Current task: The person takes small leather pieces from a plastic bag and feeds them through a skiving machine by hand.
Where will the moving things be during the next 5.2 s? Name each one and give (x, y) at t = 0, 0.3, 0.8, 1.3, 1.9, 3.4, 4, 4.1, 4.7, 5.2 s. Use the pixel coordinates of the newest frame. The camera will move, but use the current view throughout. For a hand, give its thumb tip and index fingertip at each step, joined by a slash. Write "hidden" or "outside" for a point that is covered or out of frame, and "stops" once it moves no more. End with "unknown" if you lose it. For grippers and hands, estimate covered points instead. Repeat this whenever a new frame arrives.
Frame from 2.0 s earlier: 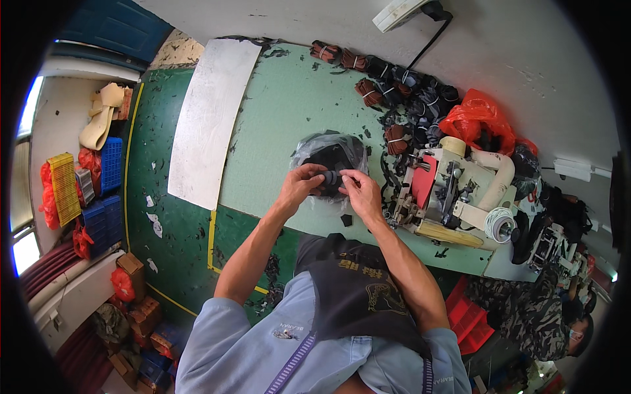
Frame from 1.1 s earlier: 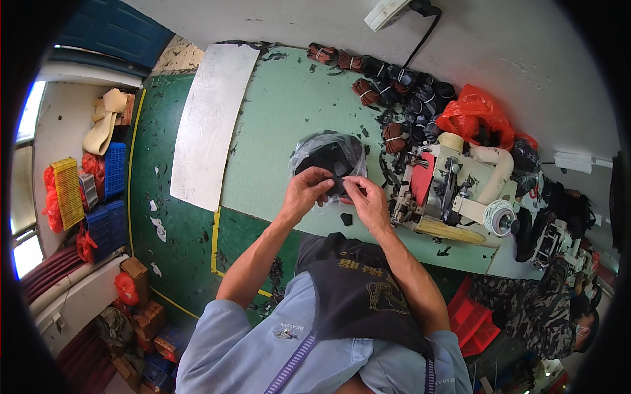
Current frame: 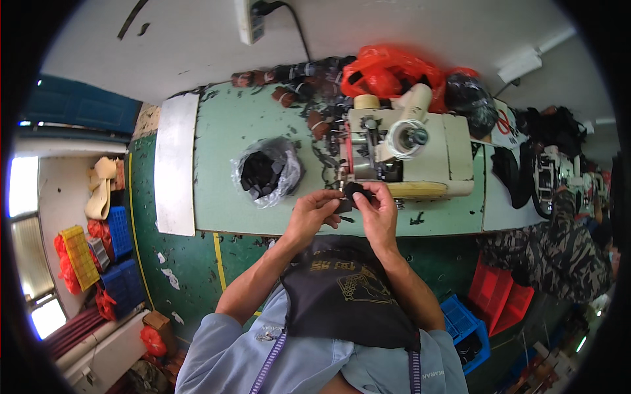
stack of small black leather pieces: (354, 192) (393, 197) (426, 184) (432, 171) (427, 171) (364, 187) (372, 184) (374, 184) (379, 182) (383, 182)
left hand: (337, 200)/(339, 197) (368, 203)/(370, 199) (415, 189)/(411, 181) (422, 178)/(428, 154) (422, 179)/(428, 161) (363, 178)/(356, 176) (366, 176)/(360, 178) stops
right hand: (356, 194)/(361, 187) (393, 199)/(397, 190) (427, 188)/(430, 174) (432, 181)/(441, 154) (443, 176)/(449, 153) (372, 182)/(370, 188) (377, 180)/(377, 182) (377, 180)/(378, 182) (378, 180)/(383, 184) (381, 181)/(387, 186)

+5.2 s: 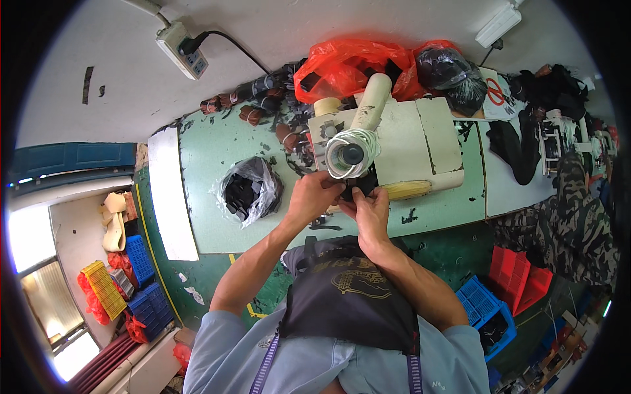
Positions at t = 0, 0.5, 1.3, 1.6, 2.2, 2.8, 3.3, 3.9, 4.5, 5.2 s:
clear plastic bag of black leather pieces: (248, 190) (248, 190) (248, 190) (251, 184) (254, 188) (263, 191) (253, 190) stops
stack of small black leather pieces: (359, 187) (361, 186) (395, 70) hidden hidden hidden hidden hidden hidden hidden
left hand: (340, 187)/(336, 186) (340, 188)/(335, 178) (288, 204)/(286, 203) (253, 203)/(251, 202) (264, 188)/(254, 180) (279, 187)/(269, 180) (246, 197)/(247, 193) (254, 205)/(253, 197) (264, 207)/(259, 198) (262, 199)/(255, 195)
right hand: (356, 188)/(365, 191) (358, 187)/(365, 191) (392, 80)/(401, 78) (401, 66)/(415, 58) (353, 206)/(351, 200) (288, 220)/(286, 219) (267, 193)/(270, 183) (266, 197)/(263, 193) (269, 203)/(261, 189) (276, 196)/(273, 189)

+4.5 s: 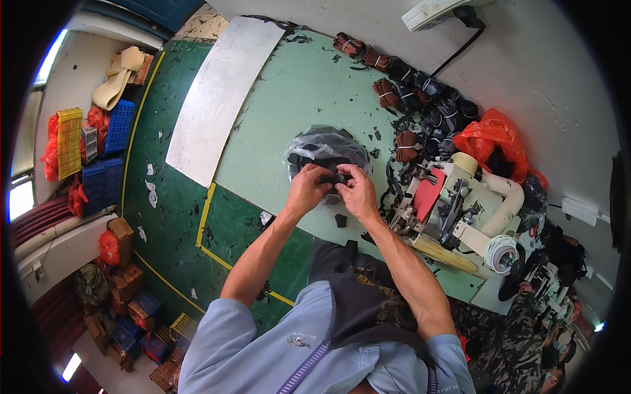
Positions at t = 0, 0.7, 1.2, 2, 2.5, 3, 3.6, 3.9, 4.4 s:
stack of small black leather pieces: (334, 178) (341, 182) (341, 177) (350, 186) (353, 190) (351, 191) (345, 198) stops
left hand: (329, 186)/(328, 173) (332, 177)/(326, 167) (333, 177)/(334, 179) (333, 180)/(335, 168) (338, 180)/(341, 170) (344, 195)/(344, 184) (340, 203)/(341, 194) (340, 201)/(339, 194) (340, 196)/(337, 192)
right hand: (337, 186)/(339, 167) (349, 184)/(348, 174) (349, 180)/(348, 171) (356, 190)/(356, 183) (361, 190)/(358, 185) (352, 192)/(354, 191) (345, 200)/(346, 201) (344, 203)/(348, 202) (352, 203)/(351, 201)

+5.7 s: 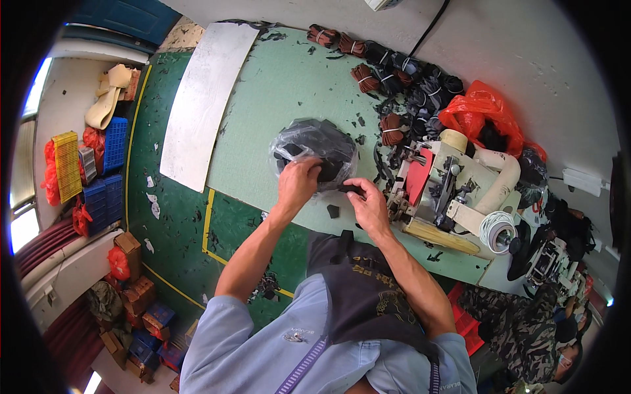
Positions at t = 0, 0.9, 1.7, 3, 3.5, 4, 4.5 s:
stack of small black leather pieces: (349, 189) (471, 232) (470, 230) (437, 242) (419, 222) (421, 222) (428, 220)
left hand: (320, 171)/(323, 162) (460, 233)/(477, 220) (465, 233)/(474, 221) (439, 249)/(444, 235) (420, 217)/(414, 210) (422, 213)/(414, 210) (422, 212)/(415, 209)
right hand: (351, 196)/(348, 183) (468, 241)/(488, 222) (486, 234)/(490, 228) (443, 249)/(441, 242) (426, 225)/(420, 221) (429, 222)/(424, 224) (428, 220)/(429, 227)

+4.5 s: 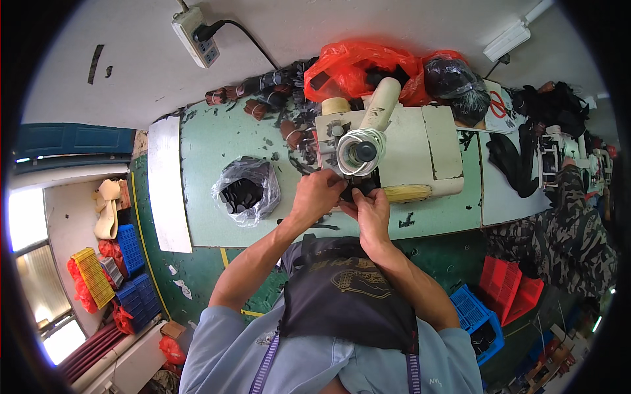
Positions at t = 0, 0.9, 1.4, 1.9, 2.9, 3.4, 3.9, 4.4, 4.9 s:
stack of small black leather pieces: (355, 190) (361, 189) (399, 169) hidden hidden hidden hidden hidden hidden
left hand: (342, 186)/(338, 187) (341, 188)/(338, 183) (332, 188)/(328, 183) (240, 206)/(237, 203) (252, 195)/(244, 187) (253, 206)/(247, 194) (253, 203)/(253, 195) (255, 207)/(256, 201) (248, 203)/(249, 198)
right hand: (354, 190)/(362, 195) (358, 189)/(365, 192) (393, 168)/(401, 170) (408, 75)/(423, 66) (258, 205)/(261, 202) (255, 196)/(256, 192) (260, 197)/(262, 197) stops

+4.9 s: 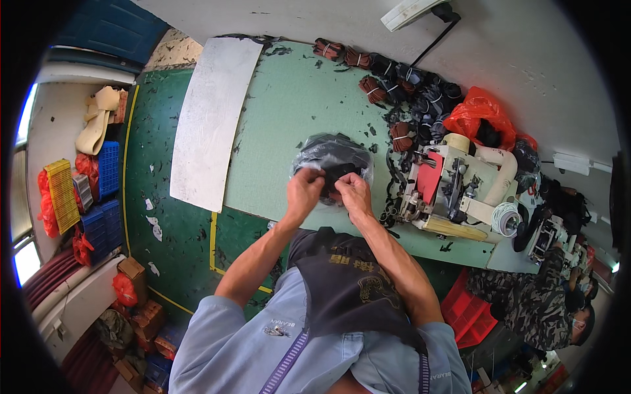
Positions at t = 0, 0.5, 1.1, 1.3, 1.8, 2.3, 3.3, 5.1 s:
stack of small black leather pieces: (331, 182) (330, 181) (338, 183) (344, 184) (336, 184) (336, 189) (332, 186) (467, 238)
left hand: (322, 180)/(323, 175) (324, 180)/(317, 173) (327, 182)/(326, 169) (335, 186)/(332, 174) (327, 181)/(330, 174) (322, 200)/(323, 183) (324, 187)/(324, 181) (452, 240)/(468, 230)
right hand: (338, 183)/(338, 185) (335, 179)/(331, 175) (353, 182)/(352, 176) (352, 183)/(351, 176) (337, 184)/(334, 175) (347, 193)/(344, 184) (341, 190)/(339, 178) (460, 238)/(470, 226)

